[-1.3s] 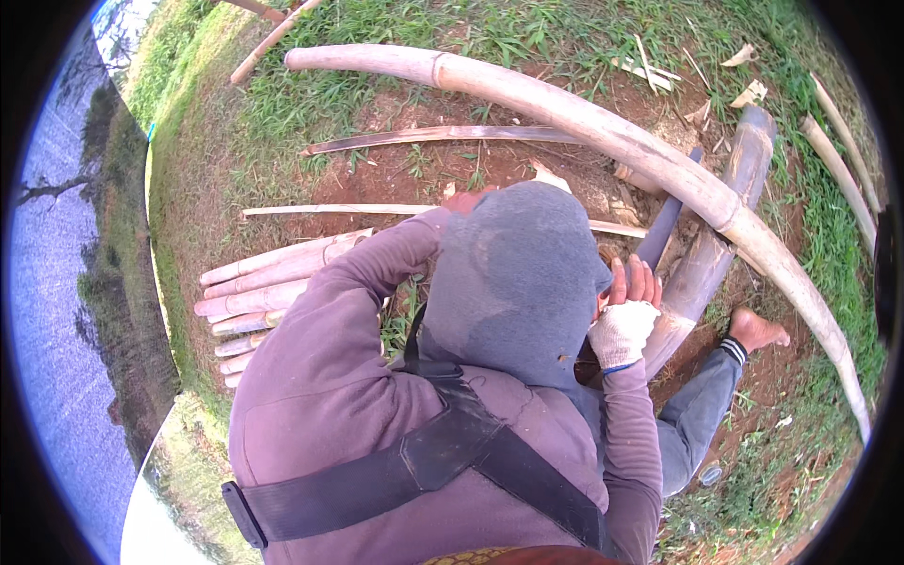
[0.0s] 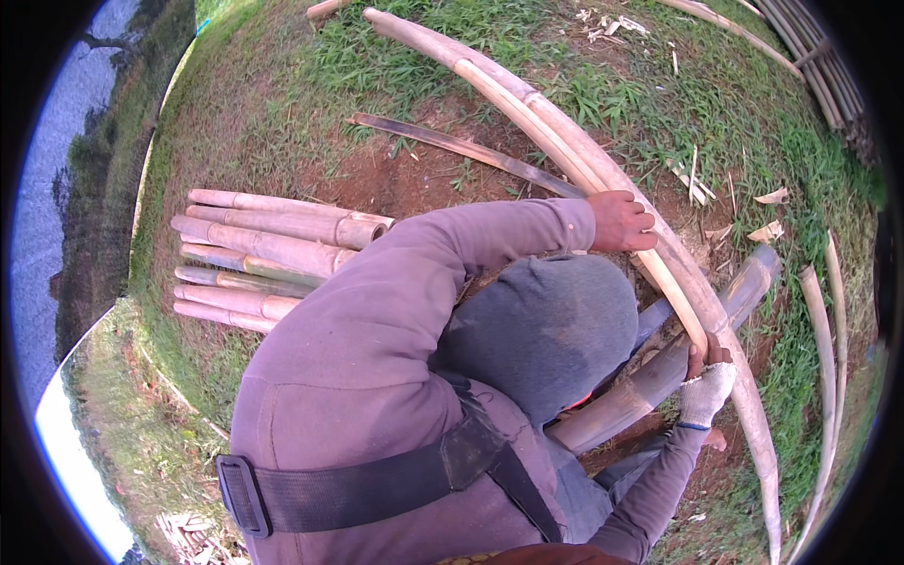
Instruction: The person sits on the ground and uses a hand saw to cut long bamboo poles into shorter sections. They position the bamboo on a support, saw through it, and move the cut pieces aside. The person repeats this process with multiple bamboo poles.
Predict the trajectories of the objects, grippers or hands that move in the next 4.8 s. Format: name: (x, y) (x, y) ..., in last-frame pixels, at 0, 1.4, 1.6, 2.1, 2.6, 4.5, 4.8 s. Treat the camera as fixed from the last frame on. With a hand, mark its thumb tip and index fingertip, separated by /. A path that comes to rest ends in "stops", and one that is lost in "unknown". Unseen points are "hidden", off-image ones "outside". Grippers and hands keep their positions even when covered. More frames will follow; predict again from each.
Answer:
hand saw with orange handle: (638, 336) (630, 421) (624, 451) (668, 439) (683, 413) (702, 376) (698, 355)
long thick bamboo pole: (678, 268) (726, 351) (722, 346) (727, 350) (722, 345) (720, 345) (715, 327)
thin bamboo measuring stick: (579, 169) (626, 192) (630, 192) (635, 189) (631, 192) (476, 172) (476, 172)
left hand: (634, 240)/(642, 236) (659, 242)/(675, 230) (658, 240)/(675, 229) (657, 236)/(671, 224) (657, 238)/(673, 228) (616, 234)/(662, 215) (605, 212)/(646, 192)
right hand: (696, 347)/(710, 333) (587, 487)/(604, 483) (575, 520)/(580, 521) (620, 494)/(624, 495) (640, 465)/(646, 466) (660, 425)/(675, 420) (658, 401)/(675, 398)

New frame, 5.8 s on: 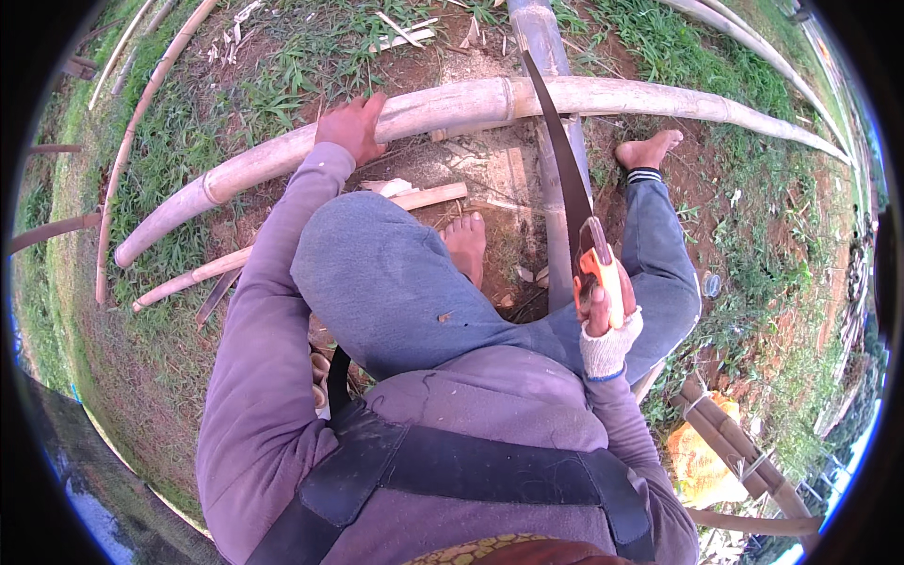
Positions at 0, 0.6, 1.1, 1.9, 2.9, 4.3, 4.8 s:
hand saw with orange handle: (576, 205) (583, 219) (560, 105) (589, 211) (581, 217) (563, 94) (559, 91)
right hand: (599, 274)/(609, 244) (601, 298)/(605, 267) (574, 163)/(584, 159) (618, 296)/(609, 302) (599, 293)/(598, 294) (577, 151)/(577, 161) (578, 146)/(575, 162)

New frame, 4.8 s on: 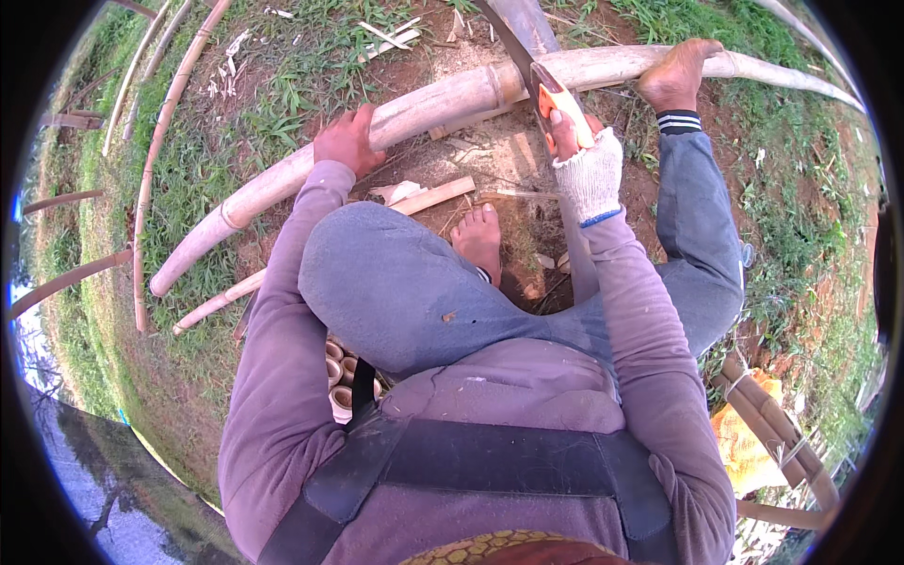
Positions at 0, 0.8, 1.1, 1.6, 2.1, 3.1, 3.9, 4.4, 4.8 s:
hand saw with orange handle: (528, 71) (584, 199) (522, 71) (551, 100) (521, 68) (527, 73) (580, 180) (581, 188) (560, 129)
right hand: (560, 123)/(563, 140) (615, 279)/(616, 294) (549, 117)/(556, 121) (593, 155)/(606, 153) (555, 98)/(571, 103) (552, 104)/(571, 107) (618, 252)/(623, 247) (605, 258)/(611, 248) (588, 189)/(596, 185)

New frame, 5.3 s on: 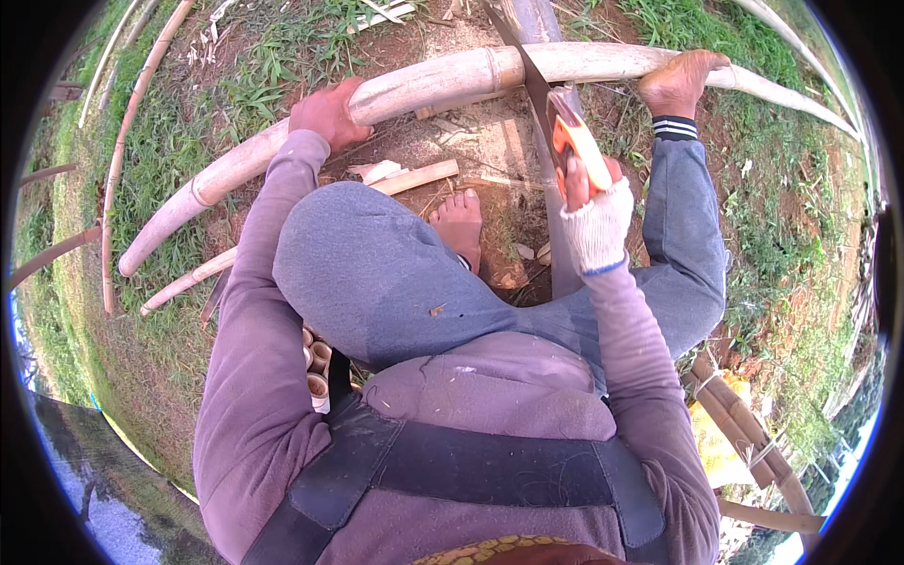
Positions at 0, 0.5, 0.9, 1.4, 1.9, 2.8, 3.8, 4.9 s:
hand saw with orange handle: (544, 96) (534, 77) (519, 48) (526, 56) (534, 77) (559, 190) (555, 185) hidden
long thick bamboo pole: (528, 64) (526, 65) (517, 65) (520, 66) (517, 69) (498, 68) (491, 68) (713, 72)
left hand: (366, 131)/(361, 80) (365, 128)/(360, 79) (362, 132)/(357, 83) (370, 130)/(365, 79) (365, 135)/(358, 87) (358, 142)/(347, 93) (353, 144)/(344, 94) (222, 223)/(239, 200)
right hand: (575, 165)/(585, 166) (564, 130)/(579, 132) (539, 92)/(549, 97) (551, 111)/(561, 117) (550, 138)/(560, 137) (577, 258)/(581, 250) (568, 251)/(576, 243) (558, 99)/(519, 71)

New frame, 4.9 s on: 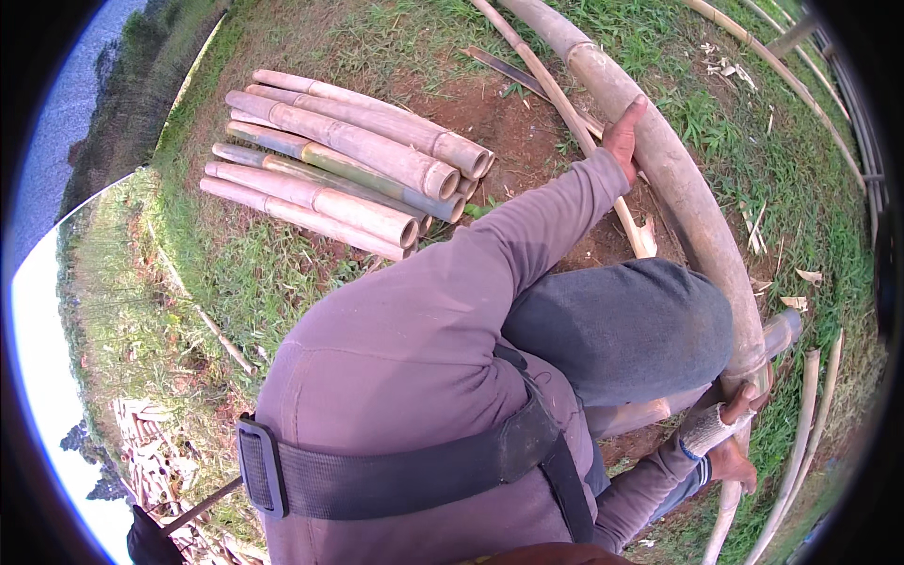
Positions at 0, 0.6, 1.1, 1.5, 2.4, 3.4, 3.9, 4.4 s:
short thick bamboo section: (671, 169) (510, 104) (334, 170) (328, 175) hidden hidden hidden hidden
left hand: (644, 113)/(637, 118) (435, 59)/(427, 66) (333, 150)/(296, 155) (352, 129)/(324, 130) (769, 336)/(784, 340) (724, 338)/(733, 343) (725, 330)/(734, 333) (726, 329)/(734, 333)
right hand: (759, 389)/(755, 359) (766, 276)/(757, 243) (722, 384)/(725, 376) (646, 401)/(657, 399) (635, 454)/(637, 468) (626, 463)/(618, 476) stops

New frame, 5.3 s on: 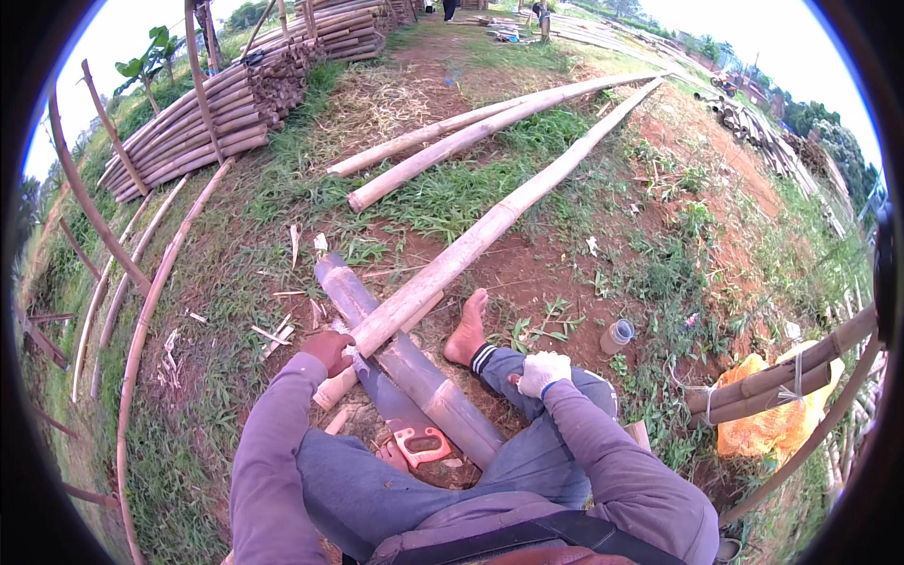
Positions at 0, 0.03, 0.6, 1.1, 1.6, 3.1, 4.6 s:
left hand: (351, 360)/(351, 343) (351, 360)/(351, 342) (351, 356)/(350, 339) (355, 349)/(355, 332) (355, 332)/(356, 314) (311, 263)/(314, 248) (168, 293)/(165, 309)
right hand: (511, 380)/(534, 369) (511, 379)/(533, 368) (513, 375)/(532, 363) (530, 337)/(542, 327) (804, 328)/(803, 239) (409, 217)/(405, 208) (483, 120)/(497, 134)

